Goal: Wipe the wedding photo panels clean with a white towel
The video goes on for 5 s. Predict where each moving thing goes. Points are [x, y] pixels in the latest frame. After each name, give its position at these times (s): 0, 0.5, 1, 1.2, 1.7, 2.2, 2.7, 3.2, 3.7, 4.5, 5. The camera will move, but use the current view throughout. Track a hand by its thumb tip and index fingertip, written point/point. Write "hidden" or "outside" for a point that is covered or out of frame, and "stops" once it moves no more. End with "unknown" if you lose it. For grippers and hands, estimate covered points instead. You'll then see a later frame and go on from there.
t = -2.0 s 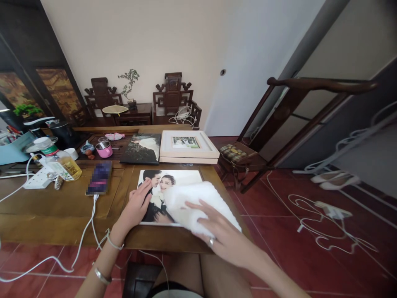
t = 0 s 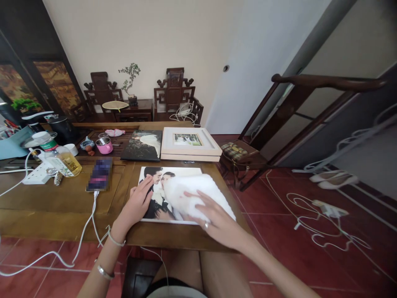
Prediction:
white towel: [197, 198] [193, 181] [192, 198] [188, 177] [192, 210] [186, 177] [189, 220] [181, 172] [187, 217] [179, 218] [174, 173]
right hand: [194, 222]/[194, 227] [185, 193]/[181, 193] [187, 216]/[187, 218] [179, 185]/[176, 184] [185, 229]/[183, 233] [176, 187]/[173, 186] [185, 247]/[181, 252] [175, 184]/[167, 182] [184, 245]/[173, 243] [180, 248]/[168, 250] [160, 180]/[157, 180]

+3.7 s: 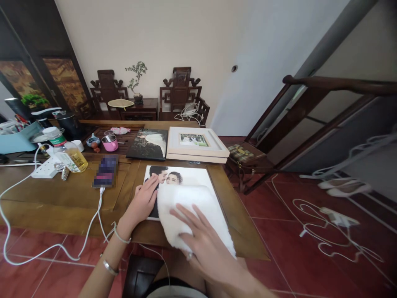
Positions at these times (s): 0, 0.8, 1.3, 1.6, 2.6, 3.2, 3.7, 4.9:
white towel: [193, 217] [185, 218] [180, 172] [176, 171] [209, 191] [213, 217] [205, 183] [202, 173]
right hand: [189, 245]/[178, 242] [186, 248]/[173, 249] [166, 179]/[163, 179] [166, 178]/[160, 177] [202, 205]/[201, 208] [211, 242]/[207, 247] [198, 196]/[196, 198] [192, 182]/[190, 182]

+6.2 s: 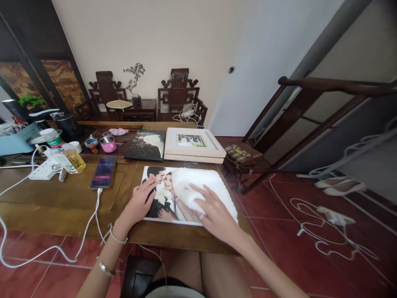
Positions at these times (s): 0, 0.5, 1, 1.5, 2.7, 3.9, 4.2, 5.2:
white towel: [202, 192] [202, 189] [203, 206] [195, 183] [194, 174] [181, 182] [192, 215] [188, 215]
right hand: [195, 209]/[192, 212] [195, 204]/[196, 207] [197, 224]/[193, 229] [188, 199]/[186, 199] [185, 185]/[184, 185] [174, 202]/[166, 198] [192, 243]/[182, 244] [194, 240]/[189, 243]

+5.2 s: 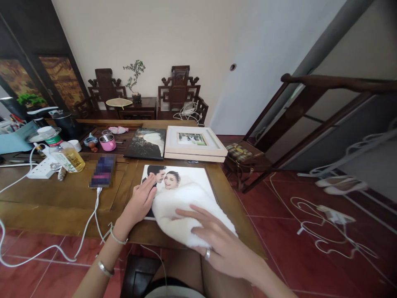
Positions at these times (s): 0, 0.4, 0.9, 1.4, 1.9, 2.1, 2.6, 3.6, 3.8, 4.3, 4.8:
white towel: [189, 215] [177, 174] [183, 172] [204, 173] [210, 205] [208, 195] [205, 187] [204, 189] [208, 208] [201, 180] [208, 217]
right hand: [195, 240]/[190, 244] [168, 182]/[163, 179] [174, 173]/[170, 173] [197, 180]/[196, 179] [209, 225]/[209, 232] [203, 210]/[204, 214] [198, 201]/[199, 206] [197, 201]/[195, 203] [204, 228]/[205, 235] [194, 192]/[190, 191] [207, 241]/[204, 248]

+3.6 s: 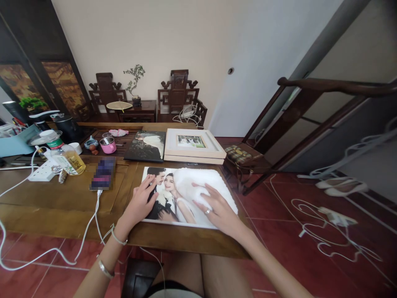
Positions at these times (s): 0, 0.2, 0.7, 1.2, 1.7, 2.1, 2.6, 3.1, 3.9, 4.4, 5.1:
white towel: [203, 191] [208, 210] [200, 182] [208, 218] [198, 177] [201, 192] [199, 192] [204, 189] [201, 178] [205, 206] [194, 214]
right hand: [197, 203]/[195, 205] [203, 229]/[205, 237] [194, 194]/[190, 193] [207, 243]/[204, 250] [191, 188]/[189, 188] [195, 208]/[196, 212] [196, 209]/[196, 213] [196, 207]/[197, 211] [193, 192]/[192, 194] [202, 228]/[201, 233] [188, 238]/[182, 240]

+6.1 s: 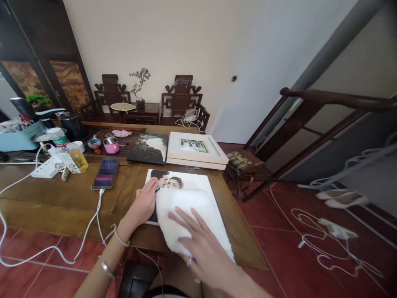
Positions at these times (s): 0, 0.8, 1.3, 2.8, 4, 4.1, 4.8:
white towel: [192, 222] [183, 217] [209, 197] [200, 203] [189, 213] [188, 197] [185, 215]
right hand: [186, 250]/[178, 250] [182, 248]/[172, 250] [205, 214]/[203, 216] [190, 219]/[186, 222] [184, 236]/[176, 237] [182, 217]/[175, 216] [181, 240]/[175, 240]

